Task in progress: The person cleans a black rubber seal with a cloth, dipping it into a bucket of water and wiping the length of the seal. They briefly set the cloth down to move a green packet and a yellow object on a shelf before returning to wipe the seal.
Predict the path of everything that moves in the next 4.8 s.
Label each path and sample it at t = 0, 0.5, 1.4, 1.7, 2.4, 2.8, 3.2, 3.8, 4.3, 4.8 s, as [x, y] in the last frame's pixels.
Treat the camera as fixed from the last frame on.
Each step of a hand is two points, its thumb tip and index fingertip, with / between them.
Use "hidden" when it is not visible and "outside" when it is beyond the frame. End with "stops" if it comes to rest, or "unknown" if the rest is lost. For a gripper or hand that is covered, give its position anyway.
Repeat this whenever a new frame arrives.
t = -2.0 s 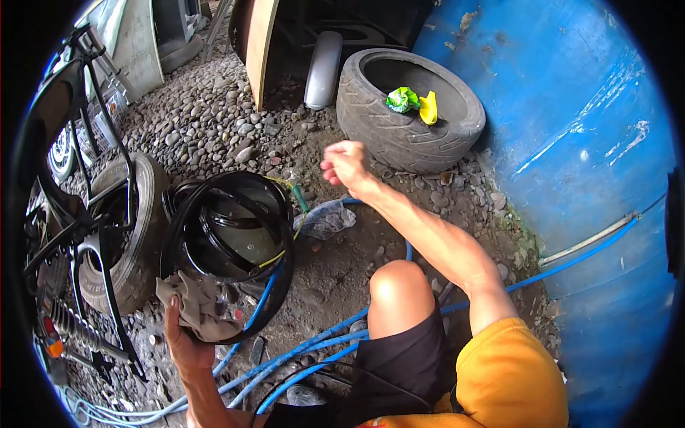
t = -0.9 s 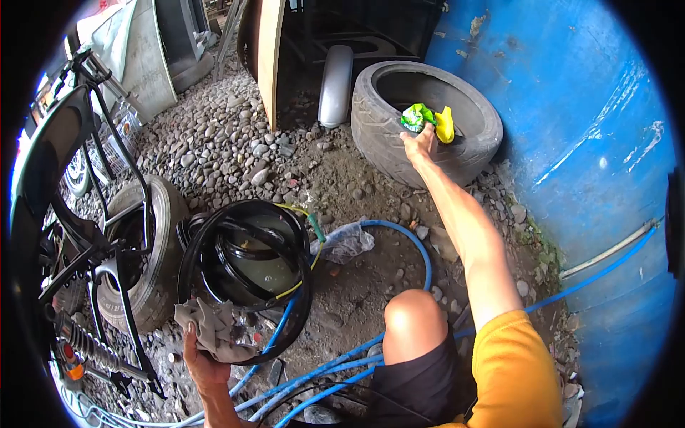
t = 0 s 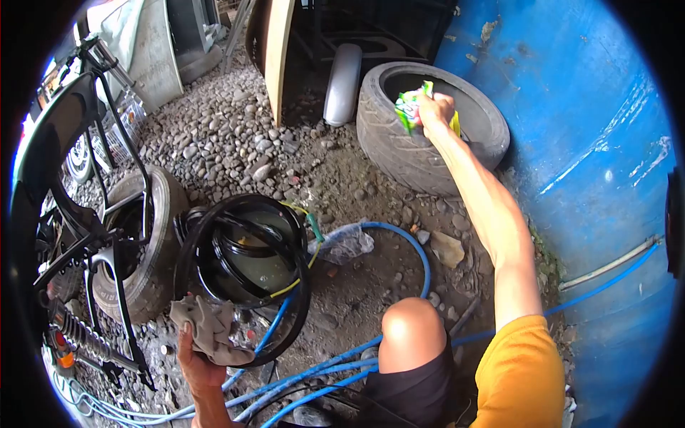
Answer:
black rubber seal ring: [241, 280] [244, 277] [242, 279] [243, 279] [227, 279] [212, 264] [187, 180] [213, 162] [191, 32] [180, 48]
grey-beige cloth: [209, 328] [207, 323] [210, 327] [212, 327] [208, 332] [187, 282] [178, 213] [141, 147] [135, 19] [116, 52]
green packet: [411, 107] [391, 206] [428, 146] [415, 150] [395, 198] [562, 334] [584, 363] [606, 400] [623, 379] [615, 177]
yellow plastic piece: [455, 124] [455, 124] [455, 124] [421, 120] [396, 153] [588, 290] [618, 326] hidden hidden [637, 139]
left hand: [182, 323]/[192, 303] [182, 318]/[194, 304] [184, 322]/[194, 303] [188, 324]/[198, 307] [195, 325]/[199, 310] [180, 279]/[182, 277] [172, 193]/[177, 213] [126, 139]/[146, 151] [125, 18]/[148, 22] [110, 53]/[135, 45]
right hand: [416, 92]/[419, 104] [399, 193]/[399, 198] [437, 126]/[443, 123] [423, 130]/[431, 130] [416, 190]/[421, 188] [561, 309]/[565, 307] [571, 276]/[576, 276] unknown

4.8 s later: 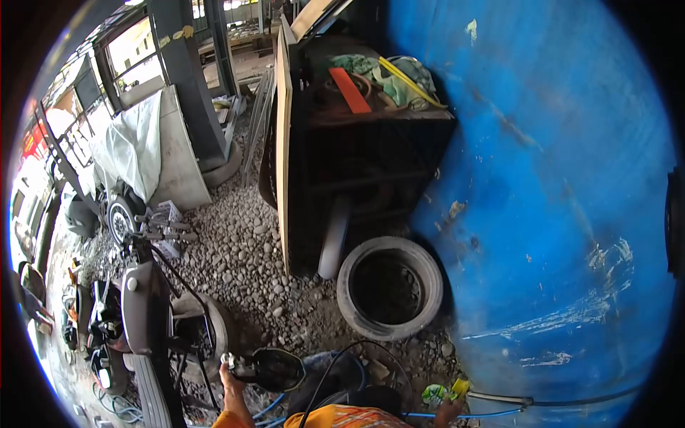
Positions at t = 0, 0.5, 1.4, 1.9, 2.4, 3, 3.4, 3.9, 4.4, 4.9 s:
black rubber seal ring: [257, 369] [249, 365] [245, 338] [241, 357] [251, 391] [263, 390] [264, 379] [261, 370] [264, 366] [260, 361]
grey-beige cloth: [228, 361] [226, 363] [235, 344] [233, 348] [241, 377] [260, 382] [262, 377] [259, 377] [262, 377] [257, 371]
green packet: [435, 395] [501, 270] [386, 245] [358, 241] [326, 248] [284, 258] [277, 263] [277, 267] [326, 275] [317, 288]
yellow plastic piece: [459, 388] [506, 234] [393, 226] [362, 222] [323, 232] [272, 244] [262, 252] [267, 256] [319, 263] [311, 278]
left hand: [226, 361]/[232, 355] [220, 360]/[225, 354] [227, 344]/[232, 340] [231, 352]/[231, 353] [238, 381]/[238, 380] [258, 388]/[257, 388] [259, 383]/[264, 387] [258, 385]/[256, 383] [259, 386]/[257, 380] [253, 382]/[250, 374]
right hand: [445, 395]/[448, 403] [511, 257]/[522, 250] [389, 239]/[400, 234] [360, 231]/[367, 231] [323, 244]/[327, 239] [284, 248]/[286, 246] [276, 254]/[279, 252] [281, 258]/[279, 257] [327, 269]/[329, 265] [320, 283]/[321, 280]

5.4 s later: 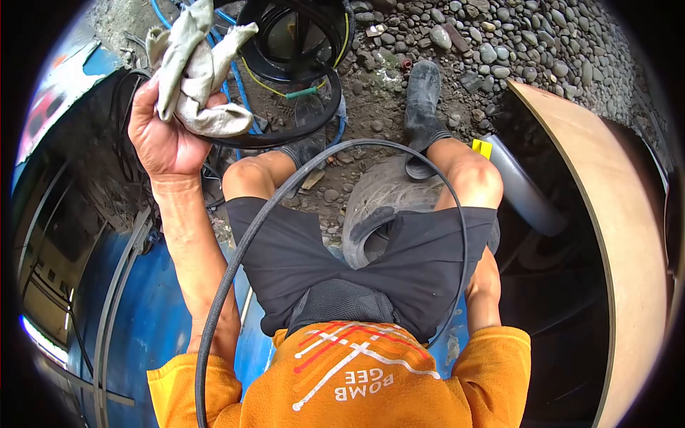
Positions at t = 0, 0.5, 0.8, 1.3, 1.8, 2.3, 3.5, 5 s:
black rubber seal ring: [262, 73] [267, 85] [275, 82] [326, 74] [424, 83] [423, 122] [310, 95] [332, 128]
grey-beige cloth: [198, 73] [213, 79] [221, 73] [322, 89] [454, 145] [448, 189] [299, 109] [353, 105]
green packet: [472, 147] [473, 141] [462, 145] [494, 145] [493, 96] [474, 124] [510, 391] outside
yellow plastic piece: [482, 150] [483, 144] [478, 150] [516, 149] [529, 93] [498, 93] [524, 395] outside
left hand: [142, 91]/[179, 48] [160, 76]/[196, 41] [166, 73]/[206, 39] [279, 81]/[301, 66] [462, 153]/[451, 73] [437, 214]/[451, 111] [307, 94]/[327, 94] [361, 98]/[399, 85]
right hand: [446, 124]/[454, 119] [416, 71]/[423, 63] [417, 74]/[427, 62] [498, 160]/[501, 162] [502, 129]/[505, 126] [494, 155]/[497, 149] [504, 398]/[495, 401] outside

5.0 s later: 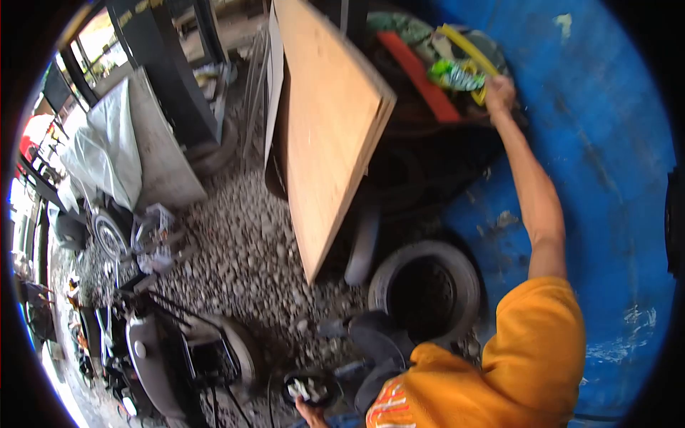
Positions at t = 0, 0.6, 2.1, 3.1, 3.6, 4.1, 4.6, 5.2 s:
black rubber seal ring: [310, 394] [310, 391] [314, 389] [295, 396] [299, 409] [298, 404] [304, 389] [319, 403]
grey-beige cloth: [305, 391] [306, 400] [307, 401] [302, 399] [303, 407] [301, 394] [310, 385] [309, 381]
left hand: [301, 391]/[302, 380] [297, 405]/[299, 396] [299, 406]/[301, 399] [295, 405]/[290, 397] [298, 413]/[292, 405] [299, 399]/[292, 396] [316, 385]/[307, 387] [320, 417]/[318, 419]
right hand: [486, 77]/[492, 82] [398, 288]/[402, 290] [375, 340]/[394, 325] [372, 309]/[370, 303] [301, 322]/[300, 315] [286, 372]/[284, 368] [310, 392]/[307, 387] [309, 382]/[304, 379]

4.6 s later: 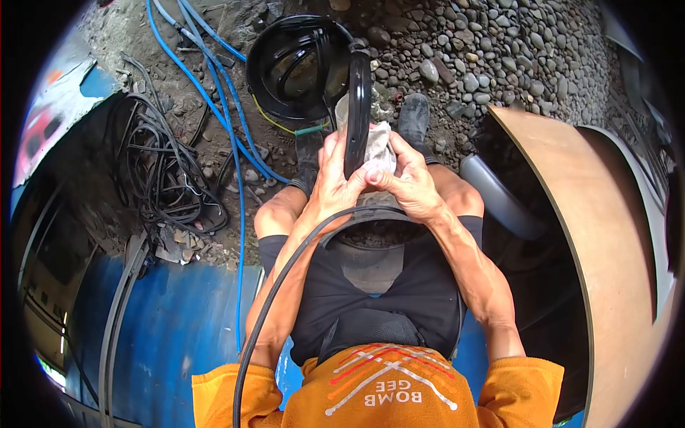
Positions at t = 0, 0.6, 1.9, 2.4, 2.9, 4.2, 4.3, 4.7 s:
black rubber seal ring: [356, 118] [288, 119] [292, 124] [293, 122] [294, 118] [328, 116] [329, 112] [331, 118]
grey-beige cloth: [377, 150] [353, 99] [326, 83] [337, 70] [366, 51] [308, 104] [306, 117] [310, 128]
left hand: [373, 166]/[362, 126] [249, 126]/[240, 111] [247, 101]/[237, 82] [246, 101]/[236, 84] [247, 99]/[247, 83] [293, 99]/[310, 91] [288, 98]/[308, 90] [281, 111]/[304, 100]
right hand: [369, 172]/[365, 130] [351, 102]/[354, 85] [334, 89]/[329, 69] [341, 81]/[339, 54] [368, 45]/[369, 33] [311, 112]/[307, 101] [311, 131]/[308, 124] [311, 139]/[313, 130]

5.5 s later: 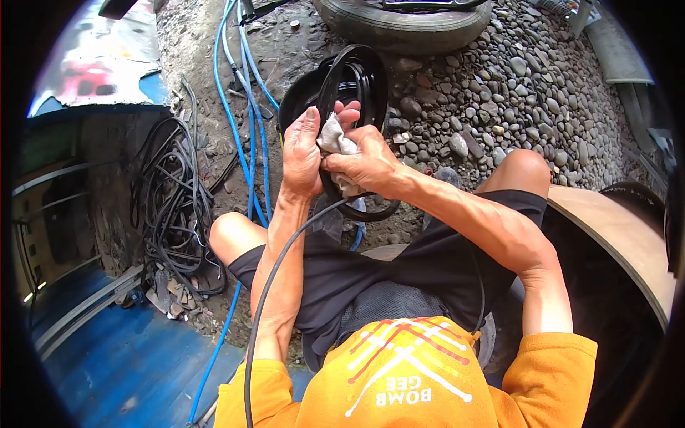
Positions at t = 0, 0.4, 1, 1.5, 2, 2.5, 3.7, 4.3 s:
black rubber seal ring: [360, 133] [361, 118] [344, 125] [351, 115] [361, 113] [361, 113] [359, 118] [337, 124]
grey-beige cloth: [339, 148] [358, 111] [361, 104] [357, 112] [347, 104] [341, 112] [339, 130] [350, 131]
left hand: [311, 107]/[337, 104] [340, 131]/[325, 100] [320, 137]/[314, 109] [319, 119]/[322, 100] [329, 122]/[342, 107] [324, 125]/[339, 113] [315, 114]/[341, 104] [295, 113]/[333, 105]
right hand: [325, 161]/[327, 159] [342, 112]/[339, 113] [351, 96]/[349, 91] [348, 106]/[346, 100] [344, 117]/[354, 114] [346, 124]/[351, 119] [333, 146]/[336, 141] [340, 141]/[328, 129]

